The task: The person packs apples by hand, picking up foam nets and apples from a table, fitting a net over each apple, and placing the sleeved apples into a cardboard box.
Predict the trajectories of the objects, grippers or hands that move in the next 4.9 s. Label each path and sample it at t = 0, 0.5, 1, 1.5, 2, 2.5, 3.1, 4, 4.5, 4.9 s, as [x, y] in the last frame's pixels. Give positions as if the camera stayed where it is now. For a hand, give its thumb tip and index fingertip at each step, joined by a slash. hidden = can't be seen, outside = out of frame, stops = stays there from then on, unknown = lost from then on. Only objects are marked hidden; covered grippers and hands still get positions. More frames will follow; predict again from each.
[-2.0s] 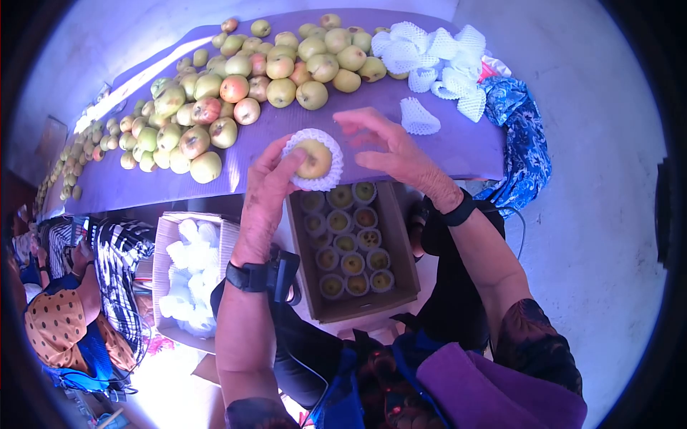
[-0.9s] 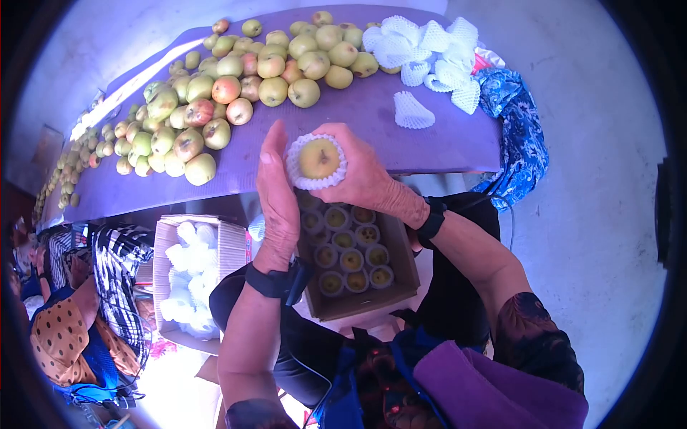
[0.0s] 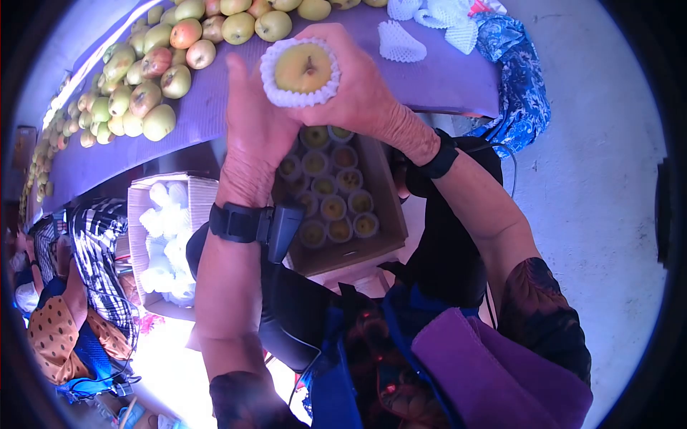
yellow apple in white foam net: [301, 71] [296, 89] [266, 93] [293, 148] [290, 146] [303, 153] [345, 164] [336, 153] stops
left hand: [220, 57]/[283, 41] [252, 62]/[282, 54] [254, 73]/[273, 69] [280, 102]/[303, 96] [271, 97]/[296, 90] [235, 94]/[244, 92] [247, 130]/[246, 118] [299, 168]/[286, 136] [303, 171]/[293, 139] [305, 171]/[296, 139]
right hand: [288, 110]/[302, 40] [277, 111]/[297, 46] [281, 129]/[286, 38] [298, 158]/[294, 118] [295, 165]/[287, 117] [312, 155]/[304, 118] [338, 172]/[346, 164] [338, 160]/[339, 155] stops

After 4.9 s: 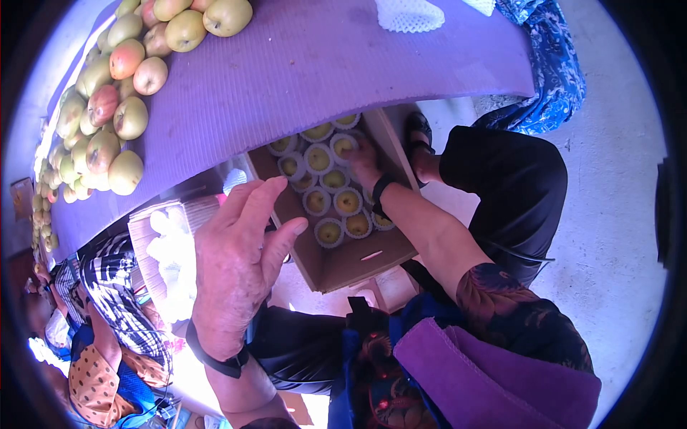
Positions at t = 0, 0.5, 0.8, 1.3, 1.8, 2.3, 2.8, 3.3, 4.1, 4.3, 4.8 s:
white foam net: [409, 14] [409, 14] [409, 14] [409, 14] [409, 14] [409, 14] [409, 14] [327, 74] [277, 180] [273, 182] [269, 196]
left hand: [301, 226]/[280, 183] [306, 223]/[289, 182] [309, 219]/[293, 180] [306, 220]/[291, 181] [276, 207]/[259, 178] [255, 192]/[238, 168] [260, 198]/[241, 173] [284, 184]/[253, 144] [242, 173]/[217, 160] [249, 178]/[227, 170] [241, 196]/[226, 183]
right hand: [341, 152]/[346, 137] [341, 153]/[347, 139] [342, 155]/[354, 140] [340, 153]/[351, 134] [344, 157]/[352, 140] [345, 169]/[350, 154] [420, 48]/outside [341, 67]/[345, 44] [280, 151]/[280, 126] [268, 161]/[269, 138] [265, 131]/[273, 121]

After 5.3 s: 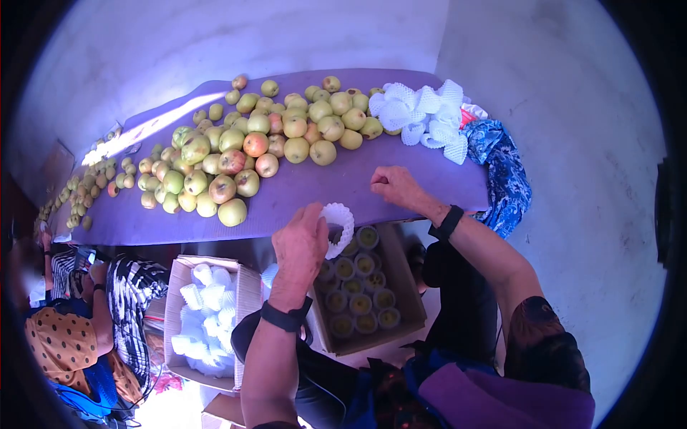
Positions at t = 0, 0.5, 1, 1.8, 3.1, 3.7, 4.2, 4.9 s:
white foam net: [335, 230] [313, 217] [317, 219] [316, 217] [338, 200] [352, 197] [349, 199] [355, 205]
yellow apple with orange blush: [295, 125] [295, 125] [295, 125] hidden [356, 197] [350, 198] [347, 201] [355, 206]
left hand: [321, 221]/[319, 207] [306, 210]/[294, 205] [310, 210]/[300, 207] [307, 209]/[297, 208] [333, 188]/[332, 193] [355, 192]/[339, 180] [350, 194]/[338, 188] [359, 197]/[347, 194]
right hand: [373, 187]/[375, 185] [380, 180]/[381, 178] [365, 150]/[365, 146] [289, 135]/[294, 119] [365, 220]/[353, 180] [367, 213]/[362, 177] [372, 204]/[364, 184] [359, 227]/[356, 181]

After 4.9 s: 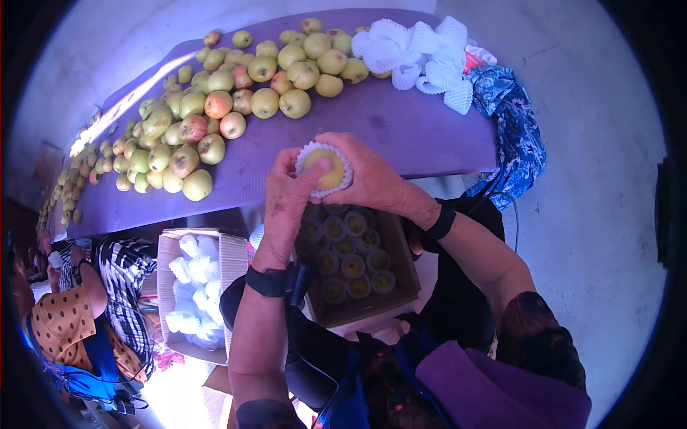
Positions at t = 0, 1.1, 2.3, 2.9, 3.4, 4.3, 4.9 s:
white foam net: [323, 169] [304, 170] [327, 223] [359, 257] [375, 242] [372, 238] [370, 231]
yellow apple with orange blush: [324, 169] [310, 176] [326, 223] [360, 254] [376, 241] [371, 237] [369, 231]
left hand: [325, 160]/[315, 155] [298, 152]/[307, 143] [332, 235]/[328, 198] [335, 254]/[329, 236] [347, 248]/[356, 233] [341, 243]/[353, 229] [343, 242]/[354, 229]
right hand: [328, 197]/[322, 139] [303, 191]/[304, 148] [338, 228]/[331, 202] [363, 252]/[360, 250] [375, 238]/[379, 240] [368, 237]/[380, 231] [369, 237]/[381, 224]

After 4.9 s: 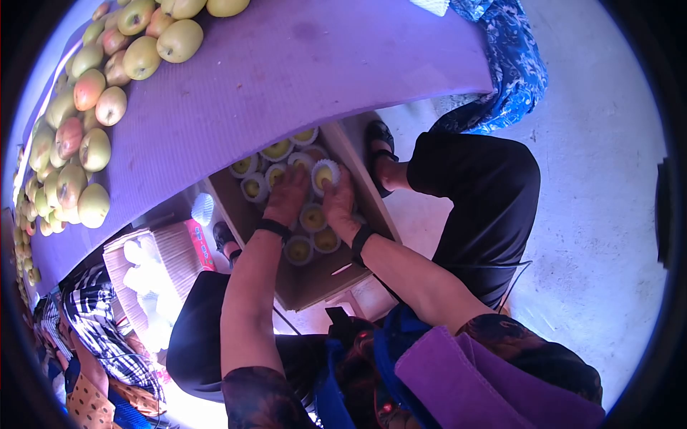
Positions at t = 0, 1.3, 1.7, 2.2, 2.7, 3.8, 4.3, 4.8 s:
white foam net: [325, 176] [320, 157] stops
yellow apple with orange blush: [324, 176] [320, 156] stops
left hand: [296, 194]/[306, 175] [303, 185]/[310, 169] [302, 187]/[309, 171] [304, 186]/[311, 172] [303, 186]/[309, 170] [298, 193]/[303, 177] [303, 260]/[292, 236] [278, 259]/[265, 239]
right hand: [325, 183]/[339, 164] [320, 156]/[325, 151] [322, 153]/[325, 153] [322, 155]/[327, 154] [323, 155]/[324, 151] [319, 170]/[319, 166] [306, 170]/[306, 167] [312, 166]/[309, 162]

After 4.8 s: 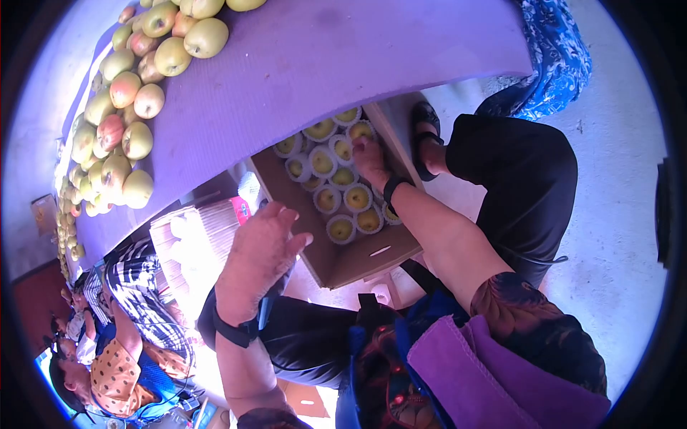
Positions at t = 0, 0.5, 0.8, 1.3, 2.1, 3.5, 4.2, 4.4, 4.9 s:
yellow-green apple: [202, 4] [202, 4] [202, 4] [202, 4] [202, 4] [202, 4] [202, 4] [203, 8] [236, 52]
left hand: [307, 239]/[296, 220] [291, 227]/[278, 211] [268, 212]/[261, 204] [262, 163]/[243, 182] [235, 127]/[226, 152] [206, 126]/[205, 125] [201, 123]/[199, 123] [205, 121]/[204, 121] [213, 113]/[198, 100]
right hand: [355, 147]/[353, 143] [359, 156]/[354, 154] [350, 186]/[349, 186] [326, 191]/[326, 179] [255, 155]/[264, 138] [203, 43]/[186, 15] [207, 57]/[190, 33] [208, 57]/[190, 30] [213, 64]/[227, 26]

